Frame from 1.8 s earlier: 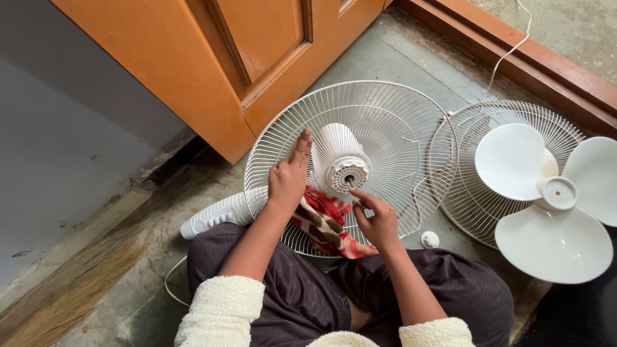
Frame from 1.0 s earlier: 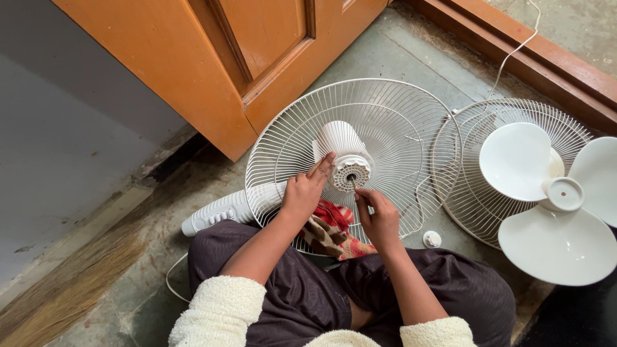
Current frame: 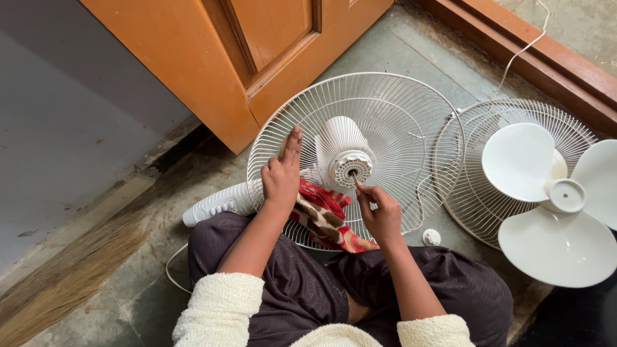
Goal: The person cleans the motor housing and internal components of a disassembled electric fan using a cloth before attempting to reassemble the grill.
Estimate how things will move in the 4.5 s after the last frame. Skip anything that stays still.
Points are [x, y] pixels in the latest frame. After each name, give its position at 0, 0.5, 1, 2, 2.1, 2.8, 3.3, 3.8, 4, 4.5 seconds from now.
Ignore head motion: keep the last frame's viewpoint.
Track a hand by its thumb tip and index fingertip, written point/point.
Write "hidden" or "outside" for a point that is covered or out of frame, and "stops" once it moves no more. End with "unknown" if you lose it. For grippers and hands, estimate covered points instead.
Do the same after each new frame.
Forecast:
white fan body with attached wire rear grille: [351, 163] [352, 163] [352, 162] [355, 156] [358, 155] [360, 156] [362, 155] [361, 155] stops
left hand: [280, 160]/[296, 130] [295, 172]/[309, 142] [308, 178]/[330, 157] [287, 166]/[301, 139] [288, 170]/[301, 142] [294, 176]/[308, 148] [320, 178]/[338, 155] [305, 183]/[317, 154] [296, 185]/[302, 155] [294, 195]/[291, 163]
right hand: [357, 191]/[360, 185] [359, 190]/[361, 189] [359, 190]/[361, 190] [359, 175]/[368, 181] [364, 173]/[372, 179] [366, 178]/[375, 180] [368, 177]/[376, 180] [368, 178]/[377, 180] [369, 177]/[376, 180] [357, 191]/[370, 175]

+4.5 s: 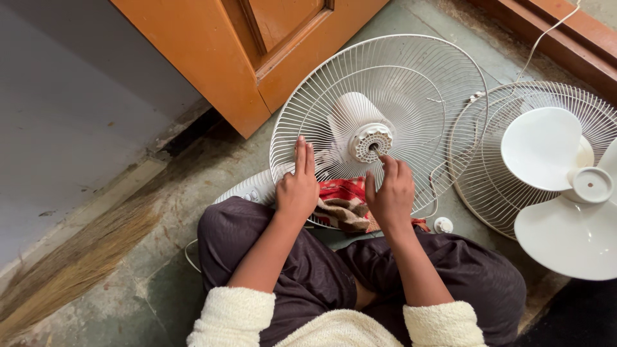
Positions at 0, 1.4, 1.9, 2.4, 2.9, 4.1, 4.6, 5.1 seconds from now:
white fan body with attached wire rear grille: [371, 138] [359, 133] [359, 132] [360, 134] [361, 134] stops
red, brown and cream patterned cloth: [344, 205] [328, 186] [335, 188] [323, 189] [338, 193] [348, 194] [352, 188] [355, 189]
left hand: [306, 179]/[303, 146] [279, 136]/[290, 144] [278, 135]/[292, 142] stops
right hand: [370, 174]/[384, 158] [297, 174]/[311, 149] [309, 175]/[330, 150] [286, 192]/[297, 160] [300, 192]/[314, 161] [306, 202]/[304, 175] [305, 193]/[321, 163] [315, 185]/[334, 159]

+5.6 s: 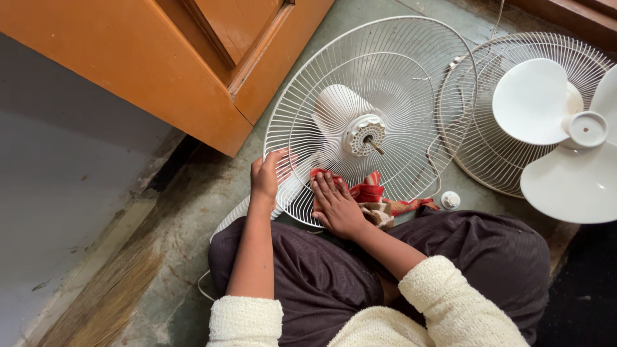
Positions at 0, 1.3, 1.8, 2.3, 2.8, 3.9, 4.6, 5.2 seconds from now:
red, brown and cream patterned cloth: [363, 198] [369, 200] [370, 204] [373, 199] [374, 198] [372, 207] [379, 202] [378, 206]
left hand: [280, 151]/[291, 150] [278, 149]/[289, 148] [286, 151]/[255, 130] [317, 164]/[310, 127] [327, 163]/[316, 131] [320, 163]/[316, 130] [324, 163]/[317, 130] [325, 167]/[319, 130]
right hand: [312, 213]/[315, 180] [327, 204]/[329, 178] [323, 217]/[330, 188] [325, 200]/[341, 172] [328, 197]/[345, 168] [324, 210]/[348, 183] [335, 187]/[358, 159] [334, 203]/[365, 184]

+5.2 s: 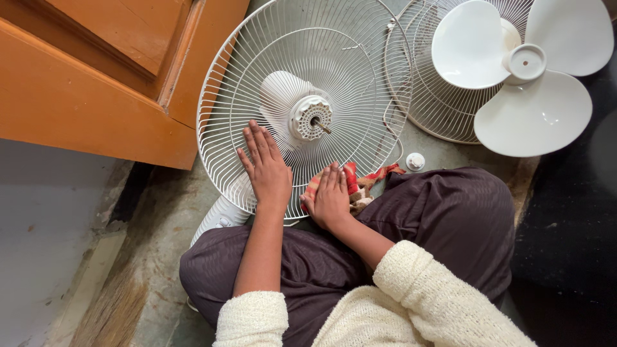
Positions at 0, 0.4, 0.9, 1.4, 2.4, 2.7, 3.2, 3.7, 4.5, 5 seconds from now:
left hand: [279, 161]/[260, 126] [285, 163]/[261, 126] [287, 163]/[259, 126] [281, 161]/[259, 125] [292, 166]/[260, 127] [289, 164]/[261, 128] [293, 165]/[260, 128] [295, 165]/[261, 128] unknown
right hand: [301, 195]/[328, 167] [307, 183]/[336, 159] [303, 187]/[330, 162] [300, 178]/[327, 152] [320, 165]/[347, 145] [318, 170]/[342, 148] [313, 164]/[332, 140] [319, 158]/[339, 133] [317, 161]/[346, 137] [315, 155]/[333, 128]

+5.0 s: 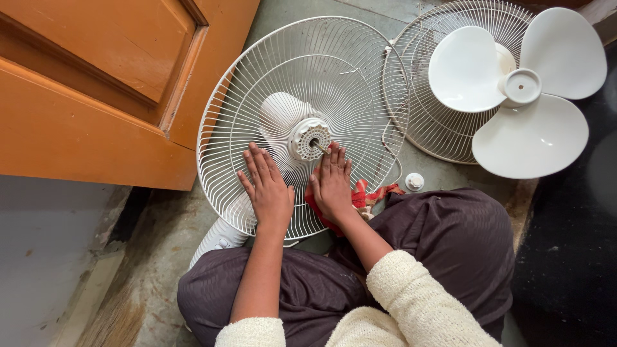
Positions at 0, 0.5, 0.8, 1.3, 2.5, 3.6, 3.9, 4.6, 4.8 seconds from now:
white fan body with attached wire rear grille: [308, 134] [309, 134] [308, 134] [309, 135] [304, 133] [290, 143] [286, 144] stops
red, brown and cream patterned cloth: [348, 200] [353, 200] [349, 200] [351, 199] [329, 221] [311, 224] [295, 224] stops
left hand: [295, 185]/[261, 149] [294, 186]/[262, 149] [295, 186]/[261, 150] [295, 186]/[261, 150] [292, 191]/[269, 157] [197, 189]/[205, 179] [196, 186]/[206, 175] [193, 184]/[212, 171] [191, 185]/[210, 171]
right hand: [313, 174]/[331, 148] [333, 166]/[362, 150] [327, 170]/[353, 151] [324, 179]/[348, 151] [373, 196]/[377, 191] [275, 218]/[276, 210] [253, 224]/[248, 217] [248, 242]/[238, 233] [242, 236]/[237, 227]

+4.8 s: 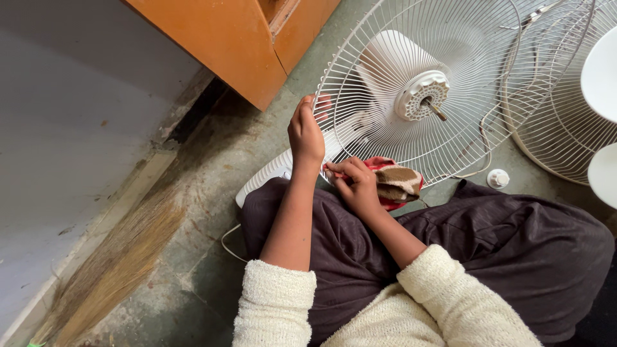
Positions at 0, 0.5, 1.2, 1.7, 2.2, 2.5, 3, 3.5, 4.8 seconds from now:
white fan body with attached wire rear grille: [422, 92] [422, 91] [424, 91] [426, 92] [427, 93] [426, 93] [427, 94] [429, 92] [439, 95]
red, brown and cream patterned cloth: [389, 182] [394, 179] [389, 185] [397, 181] [397, 184] [392, 184] [400, 182] [396, 183] [419, 184]
left hand: [305, 103]/[325, 95] [305, 104]/[326, 95] [306, 103]/[324, 95] [308, 103]/[328, 96] [309, 103]/[329, 96] [309, 103]/[328, 96] [310, 103]/[330, 97] [313, 94]/[336, 89] [335, 115]/[349, 94]
right hand: [330, 175]/[329, 164] [337, 158]/[340, 150] [327, 169]/[328, 159] [340, 159]/[340, 148] [341, 176]/[334, 170] [326, 171]/[323, 159] [341, 148]/[342, 138] [332, 169]/[327, 162] [359, 137]/[364, 133]

